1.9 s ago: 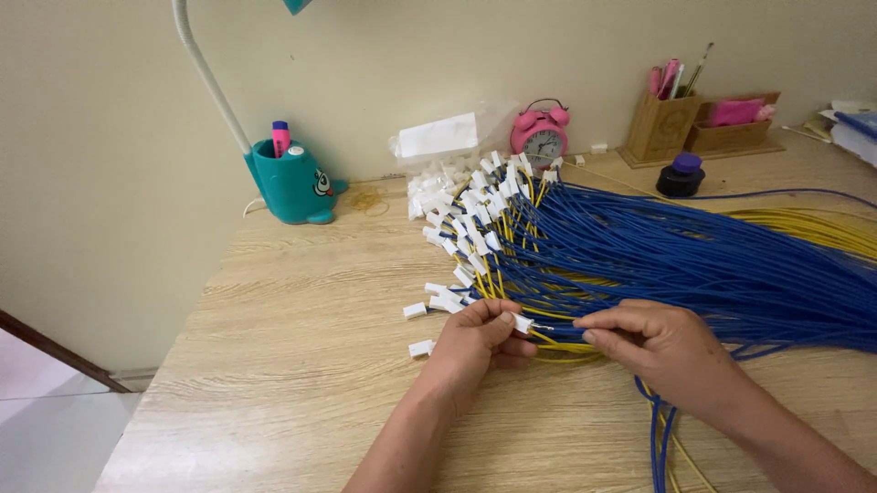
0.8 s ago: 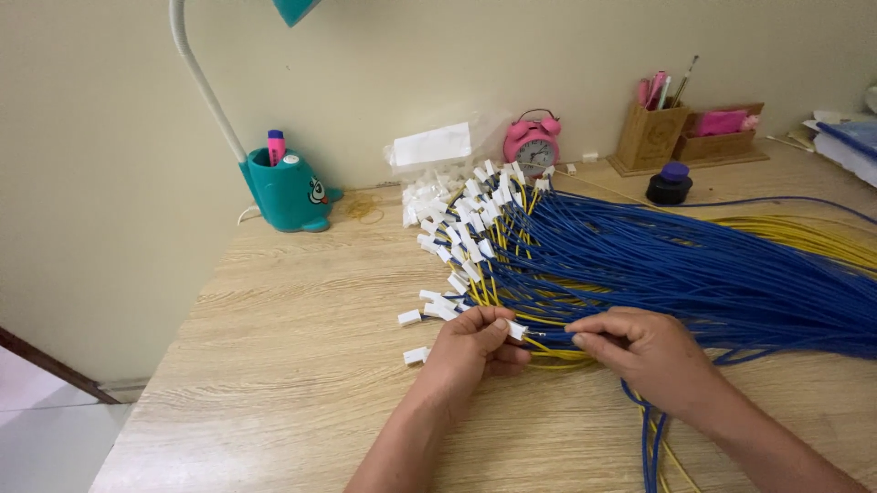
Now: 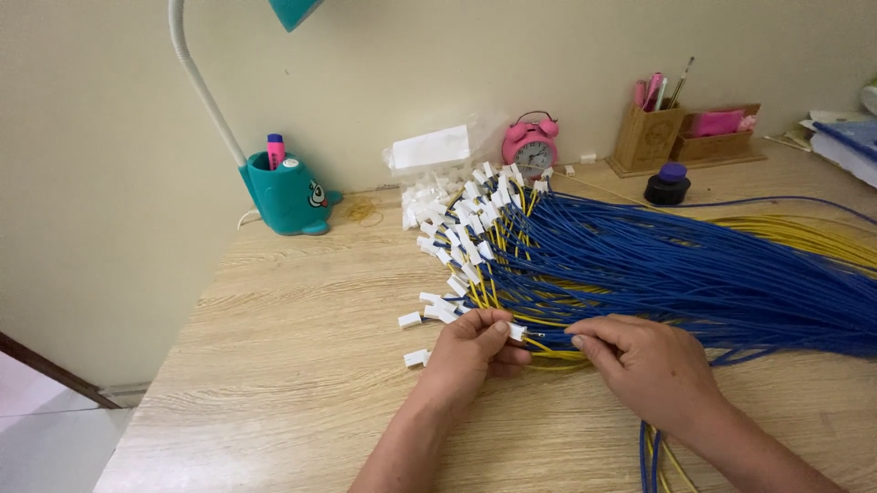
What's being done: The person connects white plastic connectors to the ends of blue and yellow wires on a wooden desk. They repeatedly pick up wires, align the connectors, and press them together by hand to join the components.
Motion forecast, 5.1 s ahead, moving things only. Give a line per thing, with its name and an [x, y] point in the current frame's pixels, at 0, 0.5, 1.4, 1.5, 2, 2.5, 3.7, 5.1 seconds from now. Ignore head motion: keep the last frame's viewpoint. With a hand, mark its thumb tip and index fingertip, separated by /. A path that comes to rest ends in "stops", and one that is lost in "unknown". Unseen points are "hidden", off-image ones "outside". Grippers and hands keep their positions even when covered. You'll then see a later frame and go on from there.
blue wire with metal terminal: [559, 337] [547, 335] [538, 336] [540, 337] [540, 336] [538, 336] [534, 338] [572, 375]
left hand: [504, 323]/[508, 319] [511, 322]/[509, 321] [503, 319]/[507, 315] [503, 320]/[509, 315] [505, 319]/[508, 316] [503, 317]/[508, 317] [512, 322]/[514, 316] outside
right hand: [580, 338]/[568, 333] [556, 338]/[559, 318] [553, 338]/[556, 344] [553, 337]/[555, 338] [559, 336]/[559, 343] [557, 338]/[558, 343] [531, 334]/[530, 333] outside

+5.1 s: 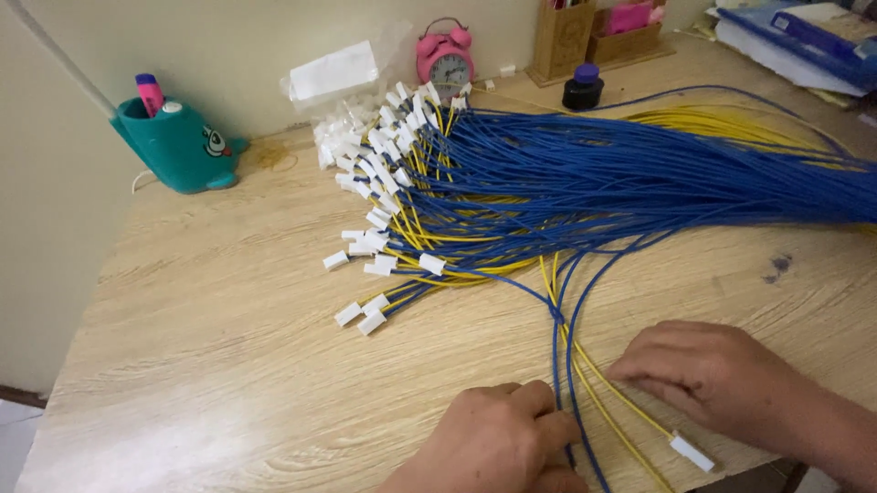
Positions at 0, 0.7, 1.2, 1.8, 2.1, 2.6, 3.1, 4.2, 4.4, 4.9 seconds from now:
yellow wire with white connector: [685, 448] [649, 384] [664, 412] [565, 456] [566, 446] [453, 320] [413, 193] [415, 243] [416, 215] [404, 218]
blue wire with metal terminal: [577, 411] [577, 411] [541, 400] [575, 422] [603, 408] [703, 358] [487, 202] [463, 238] [469, 233] [479, 248]
blue wire with metal terminal: [556, 383] [556, 383] [536, 400] [572, 422] [607, 421] [751, 380] hidden hidden hidden hidden
left hand: [585, 477]/[558, 444] [569, 342]/[554, 285] [538, 327]/[550, 324] [573, 355]/[573, 327] [551, 394]/[579, 381] [481, 298]/[475, 285] [413, 200]/[436, 211] [450, 232]/[453, 241] [430, 220]/[425, 200] [392, 212]/[396, 190]
right hand: [628, 384]/[613, 380] [656, 398]/[660, 412] [622, 362]/[598, 355] [545, 424]/[536, 413] [566, 385]/[535, 410] [652, 351]/[656, 337] [506, 214]/[497, 235] [476, 262]/[472, 235] [487, 256]/[481, 229] [495, 264]/[491, 254]

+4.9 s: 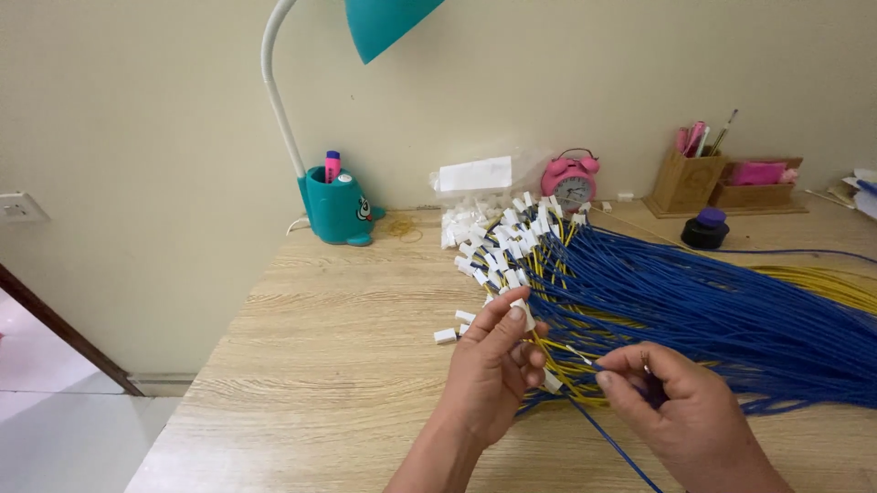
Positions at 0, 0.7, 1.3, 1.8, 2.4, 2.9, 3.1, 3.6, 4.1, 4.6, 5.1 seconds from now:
yellow wire with white connector: [523, 316] [552, 345] [575, 361] [543, 382] [543, 382] [543, 382] hidden hidden hidden hidden hidden
blue wire with metal terminal: [598, 366] [588, 366] [590, 369] [605, 437] [605, 437] [605, 437] hidden hidden hidden hidden hidden
yellow wire with white connector: outside outside outside outside outside [715, 424] [578, 310] [553, 302] [559, 323] [556, 331] [557, 333]
blue wire with metal terminal: hidden hidden hidden [640, 337] [811, 371] [745, 324] [665, 307] [578, 342] [585, 352] stops
left hand: [523, 312]/[525, 292] [543, 322]/[537, 339] [566, 338]/[554, 349] [522, 319]/[518, 325] outside [663, 412]/[665, 380] [584, 338]/[576, 307] [561, 319]/[569, 307] [559, 319]/[581, 329] [547, 323]/[570, 324] [546, 324]/[571, 325]
right hand: [605, 384]/[601, 372] [599, 379]/[591, 380] [597, 376]/[600, 380] [656, 337]/[627, 326] [818, 382]/[816, 375] [757, 330]/[745, 322] [673, 320]/[659, 316] [596, 353]/[582, 341] [602, 356]/[584, 340] [594, 368]/[586, 361] [598, 366]/[592, 359]

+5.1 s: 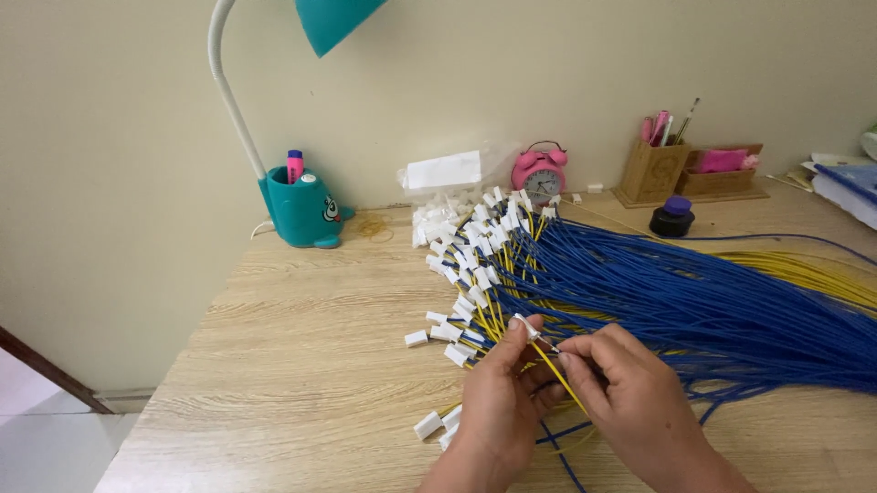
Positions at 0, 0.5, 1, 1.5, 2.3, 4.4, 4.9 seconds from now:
bundle of blue and yellow wires with white connectors: [655, 297] [655, 297] [655, 297] [655, 297] [655, 297] [625, 361] [614, 346]
yellow wire with white connector: [528, 329] [527, 333] [541, 341] [545, 352] [510, 384] hidden hidden
blue wire with metal terminal: [556, 352] [558, 354] [560, 357] [561, 365] [559, 415] hidden hidden
left hand: [515, 321]/[540, 321] [515, 329]/[539, 327] [534, 340]/[552, 334] [539, 352]/[560, 349] outside unknown
right hand: [567, 361]/[561, 354] [566, 362]/[559, 360] [566, 364]/[564, 364] [561, 368]/[565, 354] [769, 376]/[760, 357] [555, 264]/[566, 249] [539, 249]/[553, 228]

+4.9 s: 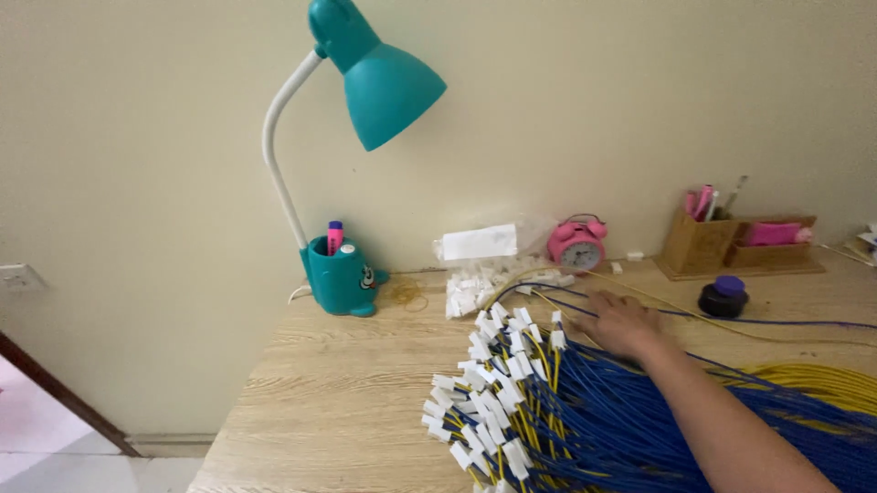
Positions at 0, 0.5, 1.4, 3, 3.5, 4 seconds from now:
bundle of blue and yellow wires with white connectors: [658, 425] [663, 450] [656, 460] [666, 454] [666, 454] [678, 459]
right hand: [574, 319]/[588, 295] [580, 358]/[591, 365] [587, 322]/[594, 335] outside outside outside

